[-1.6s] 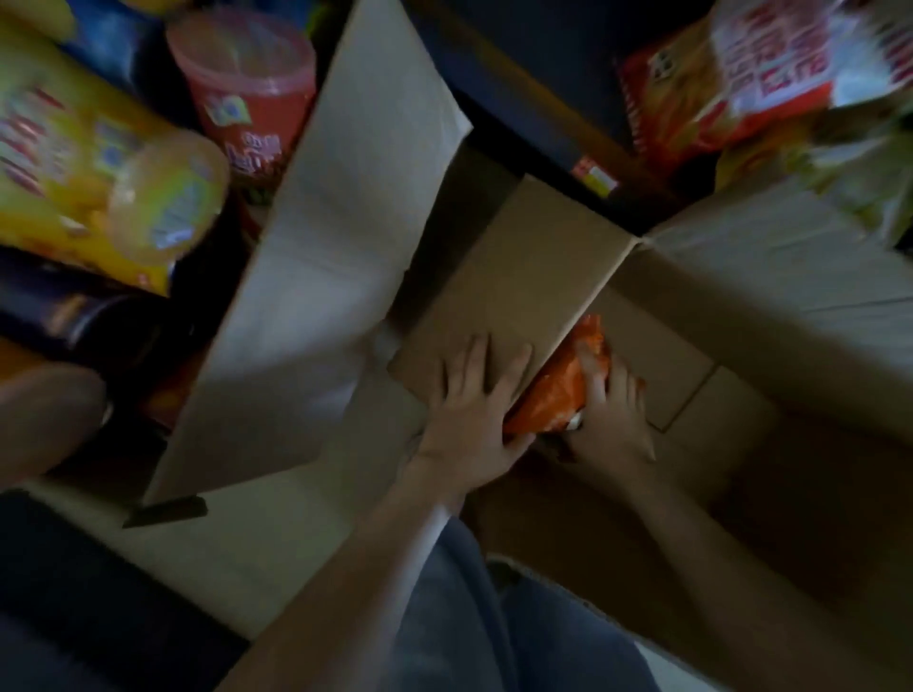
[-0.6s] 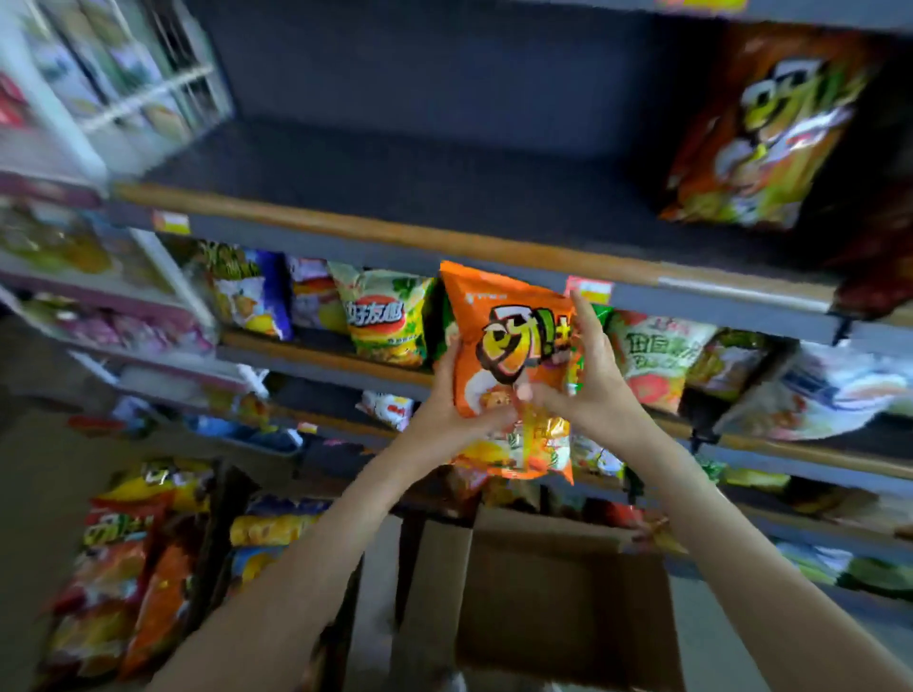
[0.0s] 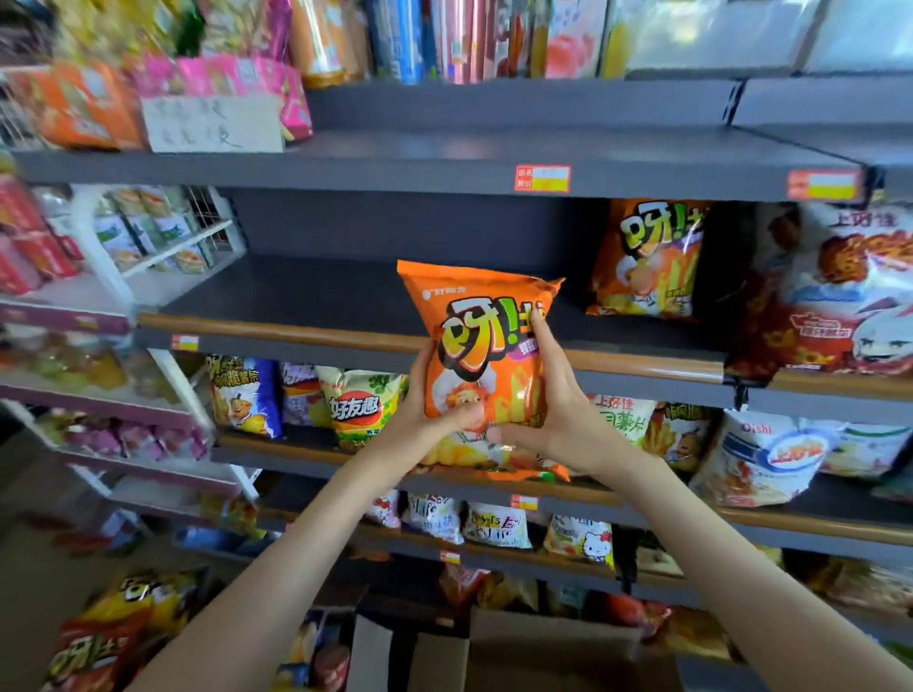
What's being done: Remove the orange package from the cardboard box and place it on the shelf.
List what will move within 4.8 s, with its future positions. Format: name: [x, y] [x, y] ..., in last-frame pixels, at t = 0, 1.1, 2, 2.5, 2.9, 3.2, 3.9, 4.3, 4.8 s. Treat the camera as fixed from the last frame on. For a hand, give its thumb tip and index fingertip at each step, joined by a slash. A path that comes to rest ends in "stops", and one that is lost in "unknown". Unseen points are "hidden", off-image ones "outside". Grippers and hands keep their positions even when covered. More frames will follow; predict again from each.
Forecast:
orange snack bag: [482, 368] [505, 274] [594, 267] [666, 279] [676, 277] [670, 279] hidden hidden hidden
left hand: [489, 406]/[451, 342] [537, 340]/[459, 260] [567, 310]/[569, 231] [639, 325]/[653, 249] [647, 326]/[660, 251] [634, 334]/[636, 270] [344, 624]/[321, 585] outside outside
right hand: [484, 434]/[535, 309] [548, 326]/[525, 217] [589, 311]/[636, 221] [653, 335]/[715, 246] [665, 336]/[725, 258] [677, 354]/[683, 305] [390, 551]/[386, 529] [293, 674]/[298, 653] outside/[295, 682]

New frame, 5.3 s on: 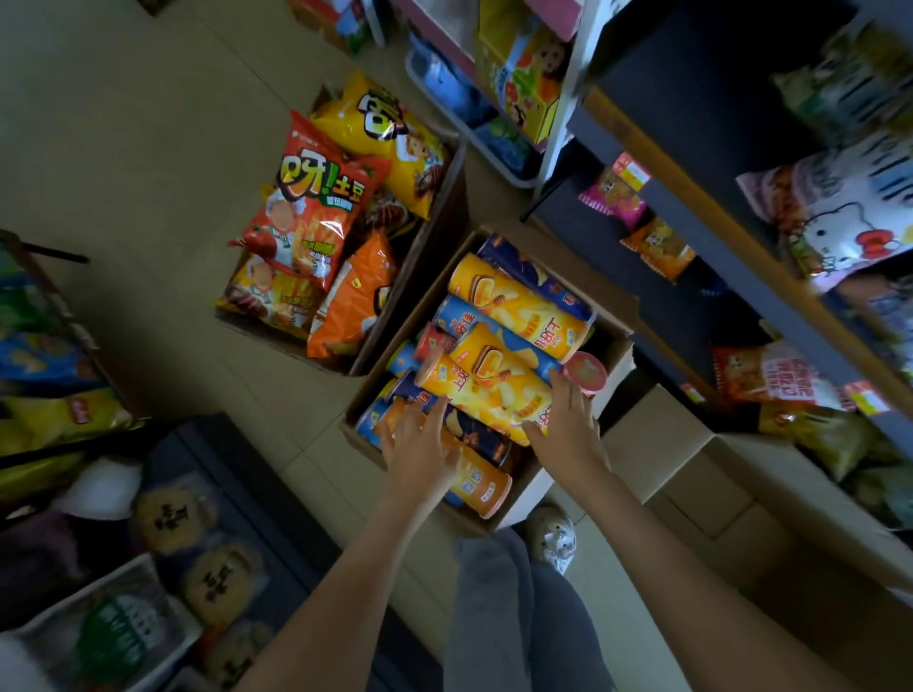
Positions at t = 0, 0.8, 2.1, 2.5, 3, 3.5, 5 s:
red snack bag: [310, 203] [310, 203] [223, 230] [213, 238] [132, 203] [199, 230] outside
orange snack bag: [352, 297] [352, 297] [352, 297] [331, 302] [301, 232] [282, 242] hidden
left hand: [458, 437]/[439, 388] [280, 235]/[253, 194] [239, 279]/[199, 236] [233, 285]/[196, 243] [176, 259]/[113, 217] [234, 278]/[186, 237] [332, 201]/outside
right hand: [523, 416]/[553, 365] [353, 270]/[394, 224] [339, 281]/[359, 215] [345, 267]/[351, 248] [343, 244]/[296, 178] [265, 227]/[262, 195] unknown

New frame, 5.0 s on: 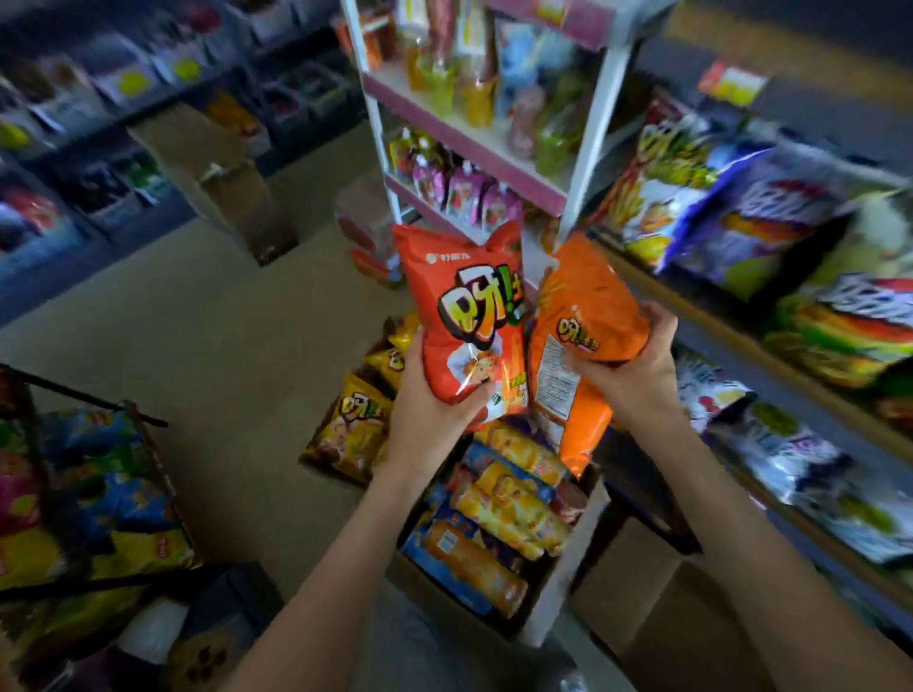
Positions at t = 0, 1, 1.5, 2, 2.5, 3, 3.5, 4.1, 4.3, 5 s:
red snack bag: [468, 317] [860, 297] outside hidden hidden outside outside outside outside outside
orange snack bag: [582, 347] outside outside hidden hidden outside outside outside outside hidden
left hand: [495, 386]/[444, 328] [795, 358]/[716, 185] outside unknown
right hand: [559, 354]/[622, 302] outside outside unknown

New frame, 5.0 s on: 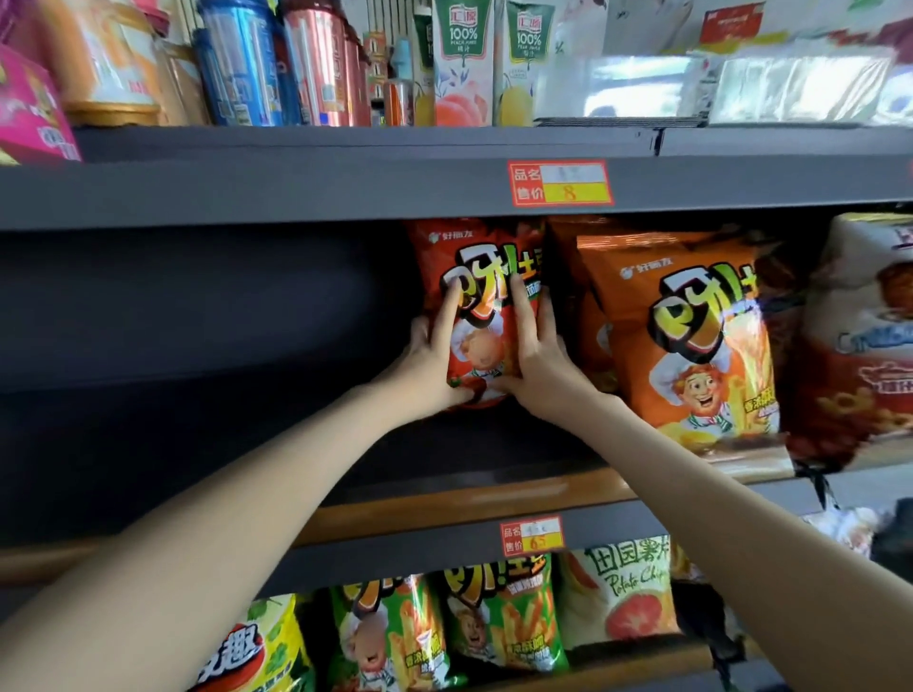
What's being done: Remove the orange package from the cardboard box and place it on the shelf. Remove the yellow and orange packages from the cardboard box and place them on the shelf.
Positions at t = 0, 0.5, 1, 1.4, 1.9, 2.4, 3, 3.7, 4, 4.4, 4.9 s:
red snack bag: [485, 311] [467, 317] stops
yellow snack bag: outside outside outside outside outside outside outside outside outside outside [517, 527]
left hand: [473, 390]/[447, 278] [419, 530]/[363, 440] unknown
right hand: [494, 379]/[517, 275] [444, 486]/[464, 409] outside outside outside outside outside outside unknown

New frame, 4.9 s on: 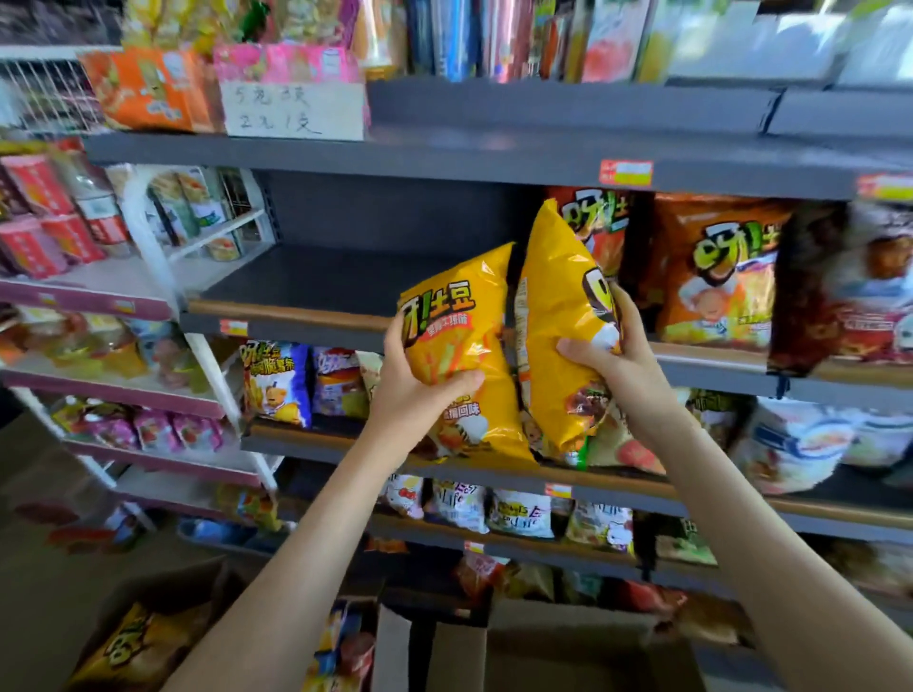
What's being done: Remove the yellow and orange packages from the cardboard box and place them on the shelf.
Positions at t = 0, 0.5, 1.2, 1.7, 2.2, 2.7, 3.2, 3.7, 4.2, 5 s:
yellow snack bag: [566, 328] [572, 276] [585, 262] [594, 260] stops
yellow snack bag: [461, 357] [440, 287] [432, 257] [467, 258] [445, 249] [459, 241] [472, 230] [478, 217] [472, 228] [469, 240]
left hand: [480, 368]/[410, 305] [474, 302]/[381, 252] [459, 277]/[384, 224] [500, 280]/[432, 219] [457, 240]/[416, 184] [453, 274]/[468, 210] [463, 261]/[466, 215] [465, 255]/[470, 201] [468, 266]/[479, 215] [402, 486]/[388, 453]
right hand: [559, 343]/[602, 287] [551, 285]/[620, 223] [543, 285]/[623, 236] [564, 296]/[641, 244] [429, 288]/[472, 196] [465, 281]/[487, 202] [476, 271]/[493, 194] [489, 254]/[491, 196] [482, 265]/[509, 208] [435, 454]/[430, 429]

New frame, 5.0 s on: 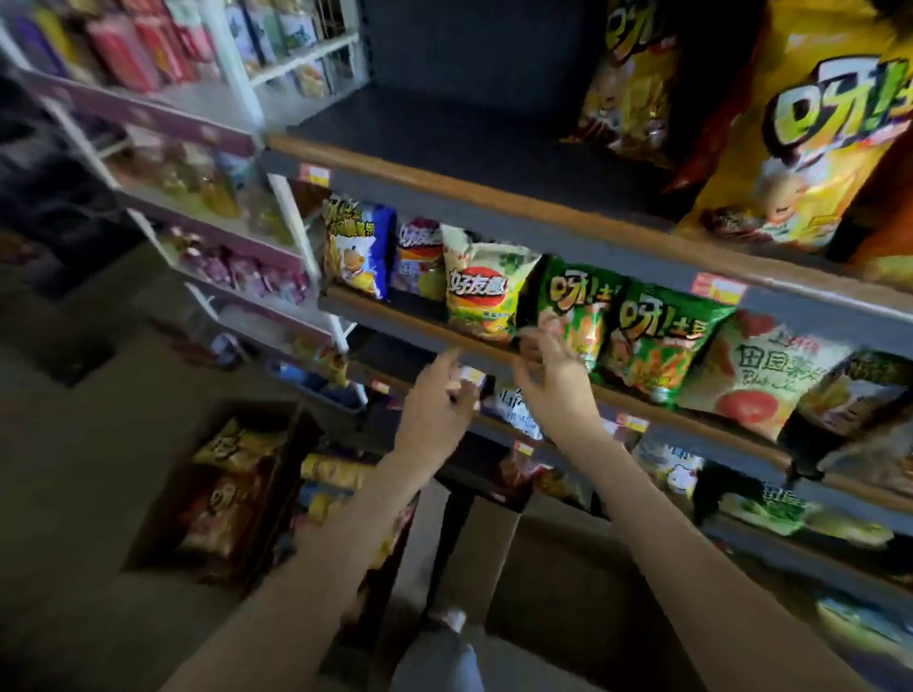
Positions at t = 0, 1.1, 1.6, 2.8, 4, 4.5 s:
yellow snack bag: [238, 448] [238, 448] [238, 448] [192, 406] [266, 258] [287, 224]
orange snack bag: [221, 514] [221, 514] [221, 514] [185, 492] [175, 265] [182, 228]
left hand: [471, 382]/[462, 345] [102, 529]/[84, 521] [211, 521]/[183, 502] [205, 495]/[156, 488] [163, 251]/[142, 207] [179, 217]/[151, 148]
right hand: [514, 358]/[514, 329] [218, 463]/[245, 425] [233, 474]/[242, 446] [191, 426]/[210, 381] [250, 255]/[300, 236] [272, 219]/[356, 170]

